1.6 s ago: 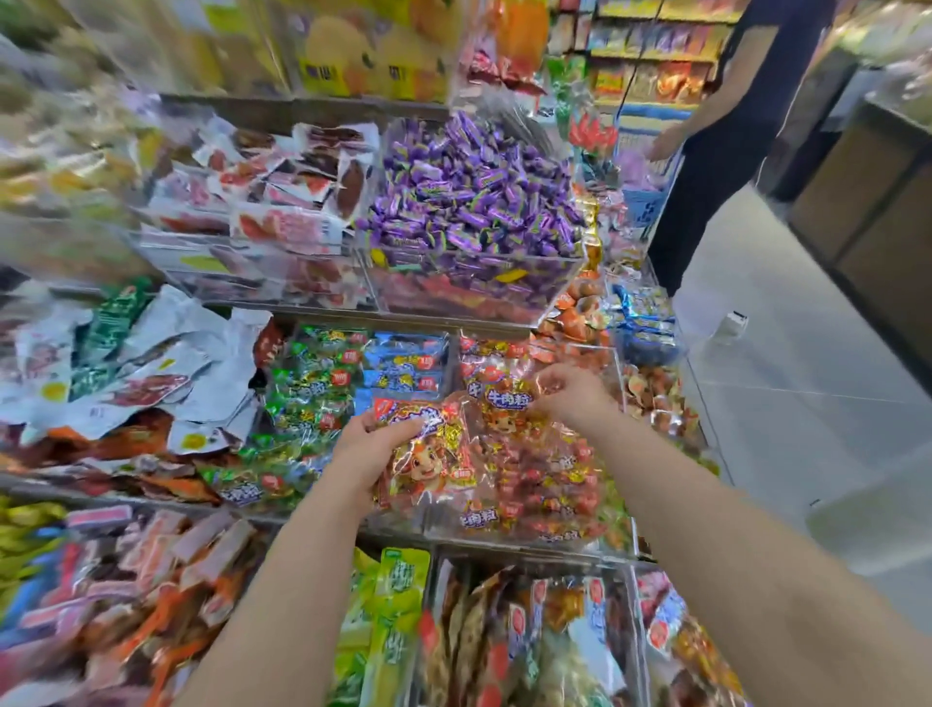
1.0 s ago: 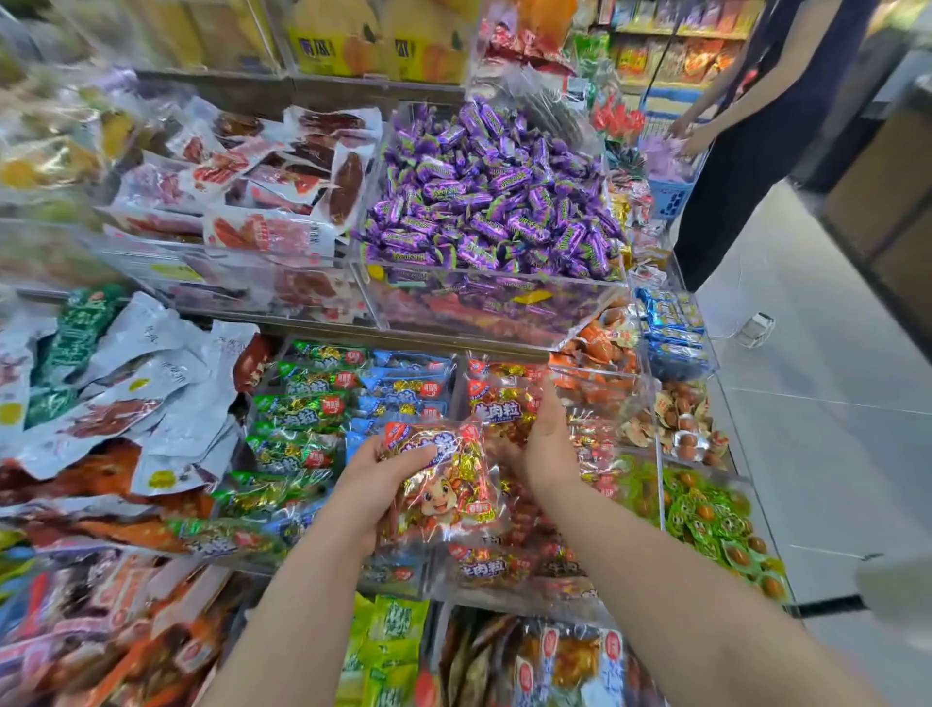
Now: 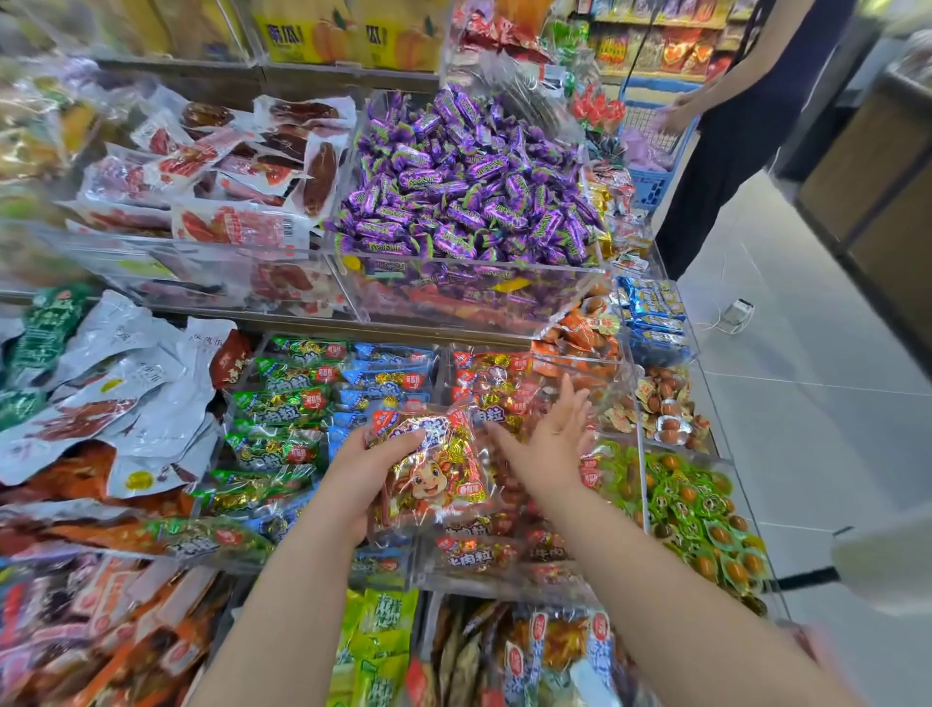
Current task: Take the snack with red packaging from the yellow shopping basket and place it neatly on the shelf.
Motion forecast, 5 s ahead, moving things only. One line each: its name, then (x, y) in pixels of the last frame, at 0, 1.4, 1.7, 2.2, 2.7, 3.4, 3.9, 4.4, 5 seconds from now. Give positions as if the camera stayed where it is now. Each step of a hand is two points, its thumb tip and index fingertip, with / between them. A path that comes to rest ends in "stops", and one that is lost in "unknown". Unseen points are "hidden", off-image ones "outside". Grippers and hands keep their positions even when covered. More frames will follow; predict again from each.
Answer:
red beef snack packet: (428, 466) (440, 447) (486, 461) (494, 430) (482, 402) (478, 427) (478, 427) hidden hidden
left hand: (427, 434)/(412, 428) (408, 418)/(416, 424) (468, 451)/(459, 448) (495, 490)/(487, 380) (486, 453)/(477, 383) (541, 500)/(520, 449) outside outside outside
right hand: (491, 417)/(565, 376) (487, 433)/(556, 407) (493, 482)/(510, 451) (505, 461)/(543, 410) (498, 382)/(505, 367) (621, 523)/(611, 515) outside outside outside

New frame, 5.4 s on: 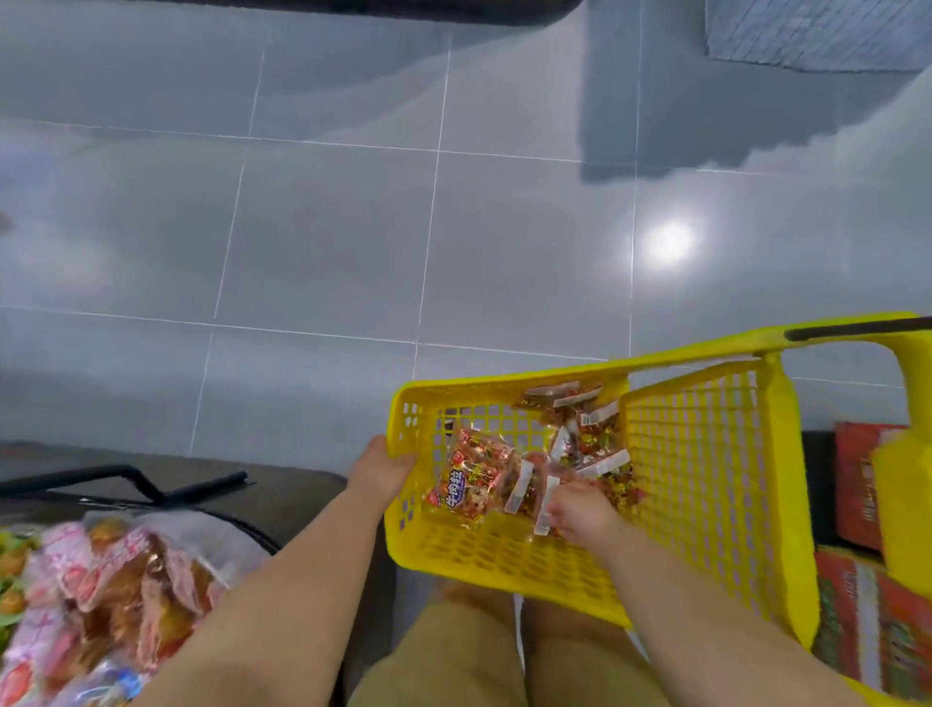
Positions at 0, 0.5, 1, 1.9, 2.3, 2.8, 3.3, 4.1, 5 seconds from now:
red beef snack packet: (470, 475) (468, 462) (495, 471) (443, 485) (456, 472) hidden hidden hidden hidden
red beef snack packet: hidden hidden hidden (484, 465) (526, 449) (508, 482) (495, 495) (250, 705) outside
red beef snack packet: hidden hidden hidden hidden hidden hidden (601, 472) (369, 547) outside
left hand: (413, 454)/(397, 450) (398, 434)/(404, 455) (457, 440)/(441, 432) (441, 464)/(440, 462) (450, 451)/(448, 448) (522, 469)/(500, 455) (501, 475)/(479, 467) (234, 693)/(198, 675) outside
right hand: (554, 501)/(549, 499) (458, 470)/(476, 474) (505, 476)/(503, 465) (488, 454)/(492, 443) (550, 442)/(559, 444) (528, 482)/(540, 484) (580, 510)/(578, 486) (387, 518)/(384, 509) outside

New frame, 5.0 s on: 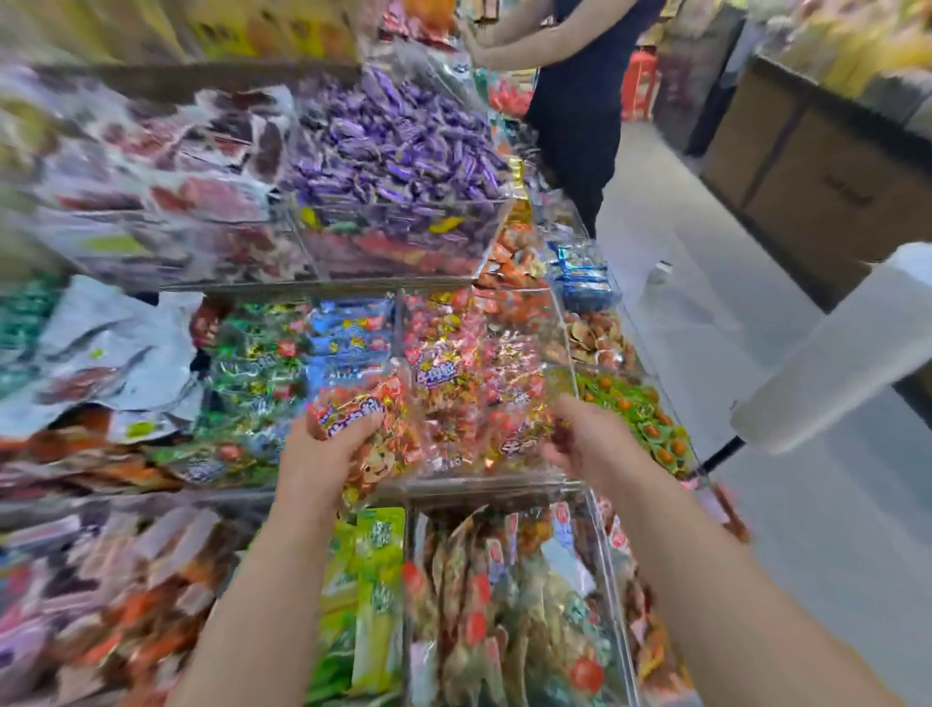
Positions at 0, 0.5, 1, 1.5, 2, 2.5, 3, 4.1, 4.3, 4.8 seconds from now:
red beef snack packet: hidden hidden hidden hidden hidden (382, 409) (346, 387) (392, 401) (440, 410) (451, 420)
red beef snack packet: (367, 433) (349, 381) (354, 380) (354, 381) (377, 380) (442, 402) (441, 411) (449, 382) hidden hidden
red beef snack packet: (546, 423) (449, 414) (447, 398) (443, 394) (451, 391) hidden hidden hidden hidden hidden
left hand: (381, 418)/(359, 410) (362, 360)/(333, 352) (363, 359)/(333, 353) (361, 360)/(335, 355) (381, 354)/(362, 356) (415, 359)/(401, 367) (334, 361)/(328, 359) (385, 386)/(381, 379) (431, 398)/(430, 378) (447, 412)/(433, 402)
right hand: (543, 397)/(548, 414) (444, 375)/(458, 383) (429, 409)/(490, 367) (421, 404)/(488, 343) (434, 407)/(494, 334) (460, 402)/(461, 382) (455, 411)/(475, 367) (442, 410)/(477, 348) (473, 414)/(476, 351) (469, 395)/(484, 377)

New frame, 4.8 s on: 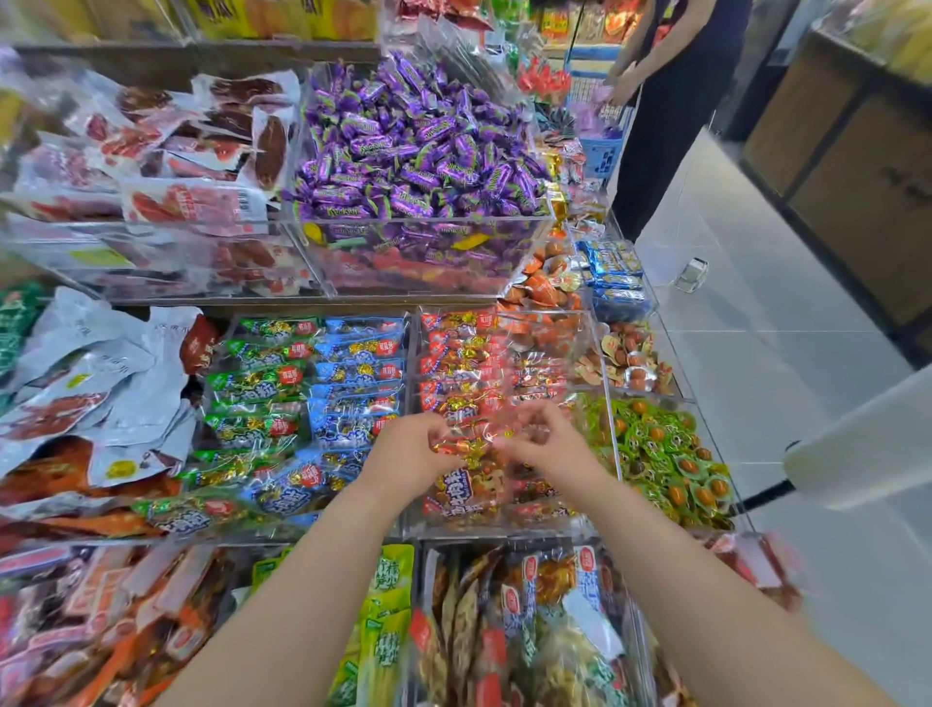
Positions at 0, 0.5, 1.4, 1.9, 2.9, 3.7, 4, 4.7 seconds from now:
red beef snack packet: (469, 469) (479, 442) (474, 458) (471, 445) hidden hidden hidden hidden
left hand: (464, 456)/(448, 445) (459, 450)/(439, 419) (441, 472)/(474, 397) (505, 479)/(474, 369) (524, 439)/(503, 397) outside outside outside
right hand: (490, 441)/(508, 417) (514, 443)/(531, 447) (485, 486)/(506, 455) (561, 437)/(574, 394) (607, 466)/(613, 443) outside outside outside

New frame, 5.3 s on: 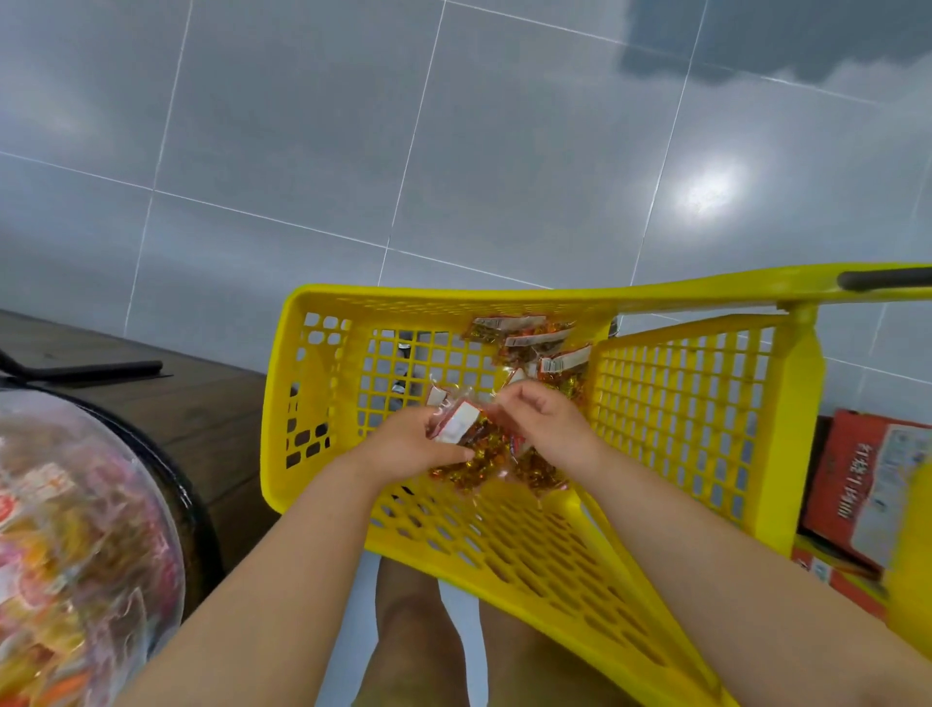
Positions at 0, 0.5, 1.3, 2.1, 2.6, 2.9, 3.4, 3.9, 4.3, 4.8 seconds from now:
red beef snack packet: (469, 440) (402, 431) (428, 418) (403, 430) (304, 477) outside outside outside hidden hidden
red beef snack packet: (539, 464) (532, 458) (451, 429) (426, 442) (305, 525) outside hidden hidden hidden hidden
red beef snack packet: (565, 373) (565, 373) (565, 373) (588, 384) (468, 398) (41, 516) outside outside outside outside
left hand: (471, 450)/(459, 438) (406, 417)/(404, 427) (447, 405)/(413, 388) (425, 418)/(400, 403) (321, 473)/(297, 463) outside outside unknown
right hand: (498, 396)/(493, 404) (530, 438)/(534, 432) (492, 372)/(492, 374) (589, 398)/(596, 389) (451, 422)/(470, 383) (47, 546)/(56, 475) outside unknown

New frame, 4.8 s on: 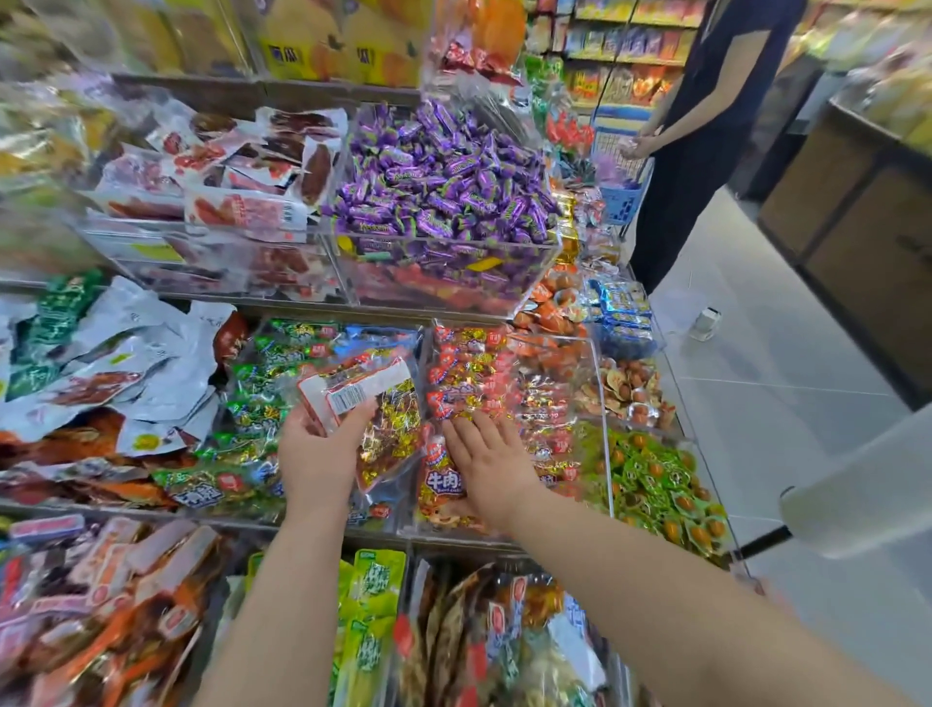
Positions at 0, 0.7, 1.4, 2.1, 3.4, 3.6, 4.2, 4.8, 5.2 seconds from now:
red beef snack packet: (360, 408) (457, 407) (547, 370) (559, 393) (637, 402) (635, 394) (563, 372) (562, 381) (538, 364)
red beef snack packet: (379, 418) (476, 418) (559, 385) (543, 337) (556, 385) (551, 359) (458, 353) (458, 341) (460, 339)
red beef snack packet: (454, 478) (455, 507) stops
left hand: (370, 398)/(347, 399) (464, 392)/(436, 387) (567, 363)/(525, 339) (536, 312)/(533, 316) (544, 371)/(546, 359) (533, 339)/(539, 344) (432, 353)/(432, 343) (445, 319)/(441, 300) (455, 358)/(450, 326)
right hand: (439, 498)/(447, 414) (560, 403)/(565, 394) (588, 456)/(576, 466) (589, 469)/(573, 465) (660, 416)/(670, 410) (651, 410)/(669, 400) (599, 390)/(565, 373) (576, 387)/(566, 374) (558, 339)/(531, 331)

